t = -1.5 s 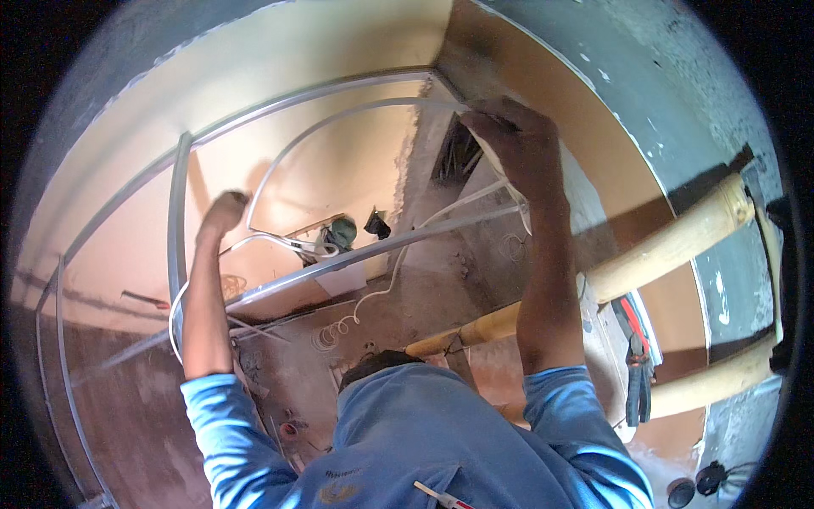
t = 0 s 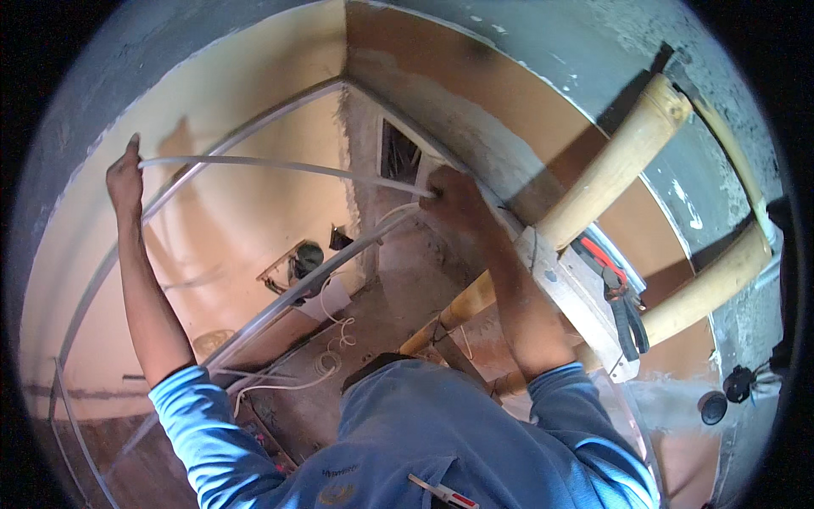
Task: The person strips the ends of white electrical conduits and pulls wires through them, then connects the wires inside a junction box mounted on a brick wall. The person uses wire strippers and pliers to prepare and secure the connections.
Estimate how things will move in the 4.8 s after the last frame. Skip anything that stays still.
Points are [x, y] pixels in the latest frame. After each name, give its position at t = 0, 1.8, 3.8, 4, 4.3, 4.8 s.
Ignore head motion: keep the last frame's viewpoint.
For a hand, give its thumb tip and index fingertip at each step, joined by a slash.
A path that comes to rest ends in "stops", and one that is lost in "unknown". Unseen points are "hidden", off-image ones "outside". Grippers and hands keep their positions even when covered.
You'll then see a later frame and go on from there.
white electrical cable: [286, 165] [703, 191] [701, 463] [692, 415] [664, 413] [695, 330]
left hand: [137, 138]/[137, 172] [141, 173]/[138, 174] unknown
right hand: [414, 196]/[420, 179] [757, 194]/[770, 205] [741, 431]/[751, 429] [737, 405]/[743, 408] [695, 398]/[683, 394] [702, 368]/[705, 362]

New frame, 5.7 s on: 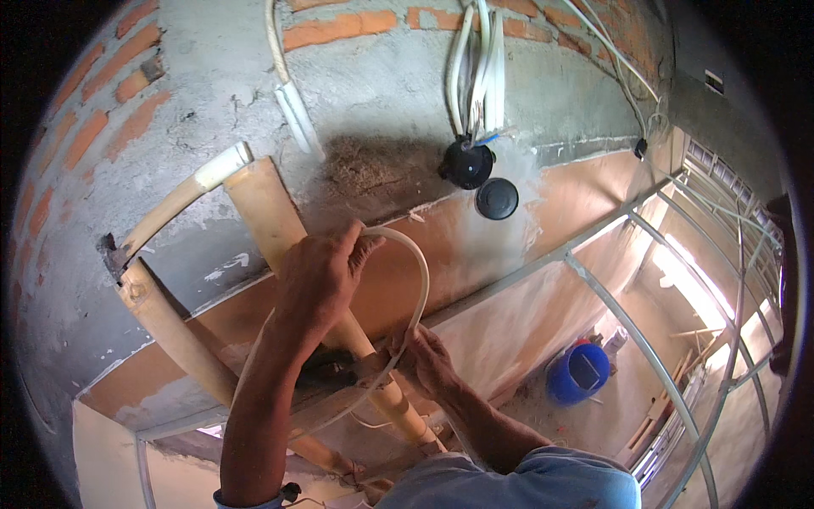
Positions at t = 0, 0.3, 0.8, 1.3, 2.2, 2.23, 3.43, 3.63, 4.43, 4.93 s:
white electrical cable: [417, 257] [399, 216] [375, 284] [284, 436] outside outside outside outside outside outside
cutting pliers with gray and orange handles: [328, 370] [328, 370] [328, 370] [328, 370] outside outside outside outside outside outside
left hand: [370, 241]/[351, 241] [333, 252]/[313, 252] [356, 310]/[333, 301] [363, 453]/[341, 437] outside outside outside outside outside outside
right hand: [409, 329]/[392, 342] [478, 226]/[471, 221] [495, 241]/[500, 251] [336, 367]/[333, 349] outside outside outside outside outside outside

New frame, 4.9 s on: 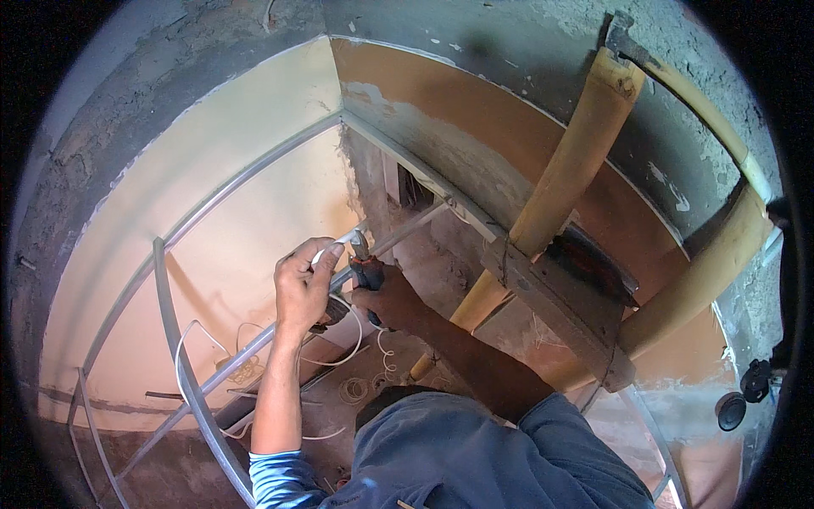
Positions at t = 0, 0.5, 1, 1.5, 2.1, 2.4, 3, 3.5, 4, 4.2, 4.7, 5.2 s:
white electrical cable: [336, 246] [323, 249] [325, 256] [221, 254] [435, 190] [527, 276] [532, 233] [445, 281] [442, 275] [498, 245] [473, 246] [462, 246]
cutting pliers with gray and orange handles: [365, 266] [362, 266] [360, 269] [507, 264] [583, 322] [591, 278] [528, 295] [530, 319] [535, 313] [514, 302] [485, 279] [472, 279]
left hand: [335, 249]/[335, 248] [320, 251]/[326, 252] [320, 257]/[327, 263] [177, 222]/[182, 197] [406, 204]/[414, 204] [496, 281]/[503, 277] [506, 252]/[511, 241] [519, 279]/[516, 264] [513, 287]/[514, 267] [477, 270]/[474, 258] [455, 268]/[456, 253] [444, 270]/[445, 257]
right hand: [352, 295]/[355, 290] [350, 288]/[350, 286] [347, 291]/[351, 292] [490, 264]/[480, 259] [571, 322]/[582, 296] [546, 278]/[561, 253] [512, 305]/[508, 297] [516, 326]/[522, 308] [519, 329]/[521, 306] [506, 323]/[510, 300] [482, 300]/[490, 278] [474, 296]/[484, 286]

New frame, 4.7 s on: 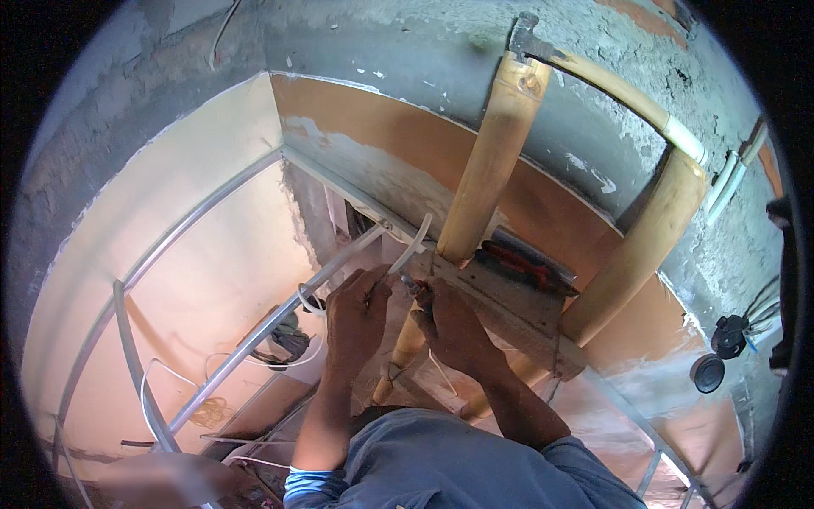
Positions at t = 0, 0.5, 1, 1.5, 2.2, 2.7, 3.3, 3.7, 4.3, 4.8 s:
white electrical cable: [401, 261] [390, 263] [372, 262] [374, 261] [357, 258] [349, 257] [328, 254] [330, 253] [327, 316] [290, 347]
cutting pliers with gray and orange handles: [418, 291] [407, 293] [390, 296] [388, 296] [376, 299] [364, 298] [348, 292] [352, 290] [360, 313] [352, 338]
left hand: [385, 284]/[386, 270] [375, 287]/[375, 275] [357, 291]/[359, 279] [351, 289]/[356, 269] [344, 285]/[348, 275] [330, 285]/[330, 270] [313, 279]/[317, 272] [313, 278]/[320, 272] [324, 319]/[324, 306] [304, 351]/[309, 346]
right hand: [418, 312]/[423, 290] [410, 310]/[420, 298] [390, 307]/[399, 297] [397, 313]/[399, 296] [380, 306]/[387, 296] [367, 308]/[373, 288] [358, 303]/[367, 291] [352, 297]/[368, 289] [366, 322]/[371, 302] [348, 363]/[339, 337]

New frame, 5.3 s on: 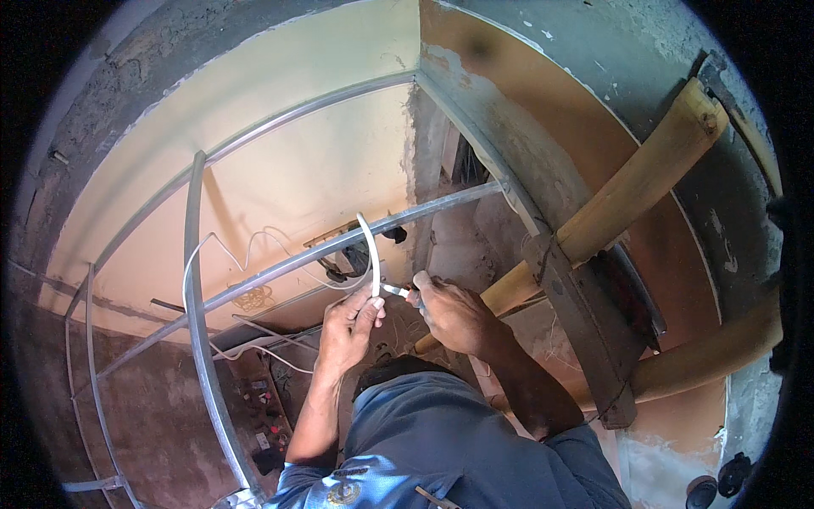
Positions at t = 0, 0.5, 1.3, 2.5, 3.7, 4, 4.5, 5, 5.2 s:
white electrical cable: [375, 267] [370, 272] [349, 270] [398, 252] [353, 117] [454, 214] [528, 279] [514, 257] [479, 244]
cutting pliers with gray and orange handles: [412, 298] [398, 307] [376, 306] [607, 305] [625, 339] stops
left hand: [377, 301]/[382, 284] [363, 301]/[365, 283] [332, 292]/[341, 283] [400, 265]/[415, 261] [419, 148]/[424, 143] [461, 224]/[468, 236] [521, 275]/[526, 269] [491, 254]/[496, 258] [473, 245]/[473, 252]
right hand: [425, 305]/[426, 293] [394, 322]/[407, 305] [376, 324]/[385, 300] [608, 327]/[619, 300] [491, 294]/[502, 255] [507, 247]/[506, 229] [564, 290]/[566, 277] [559, 246]/[550, 240] [581, 274]/[595, 256]

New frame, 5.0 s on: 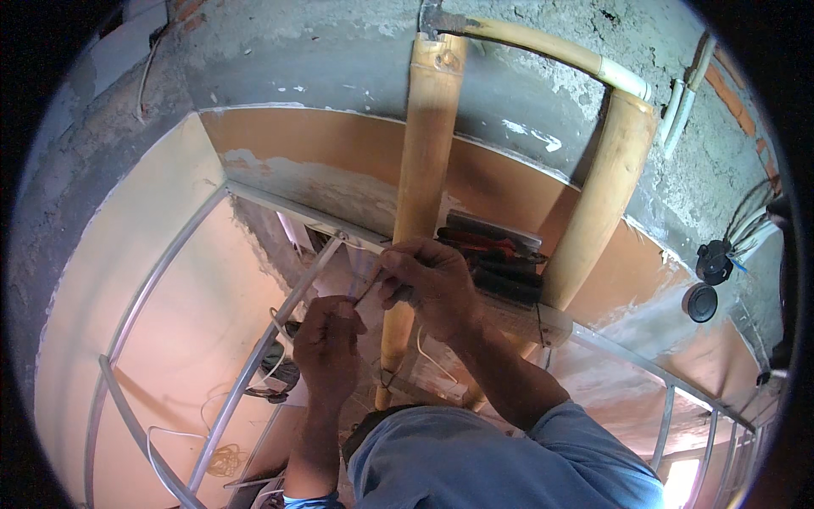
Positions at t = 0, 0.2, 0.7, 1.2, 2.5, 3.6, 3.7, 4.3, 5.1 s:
white electrical cable: [360, 296] [329, 306] [288, 303] [254, 341] [266, 347] [260, 346] [266, 336] [277, 335] [266, 340]
cutting pliers with gray and orange handles: [504, 279] [504, 279] [487, 266] [388, 324] [294, 330] [305, 344] [305, 341] [301, 331] [315, 271]
left hand: [342, 307]/[349, 307] [324, 311]/[331, 315] [292, 308]/[294, 308] [265, 317]/[272, 314] [292, 345]/[273, 349] [256, 346]/[257, 343] [265, 338]/[269, 337] [282, 337]/[280, 341] [275, 327]/[268, 344]
right hand: [387, 262]/[379, 262] [422, 267]/[424, 244] [501, 281]/[503, 257] [381, 309]/[363, 306] [303, 341]/[297, 321] [315, 362]/[301, 336] [316, 352]/[299, 323] [316, 341]/[306, 317] [300, 286]/[299, 286]

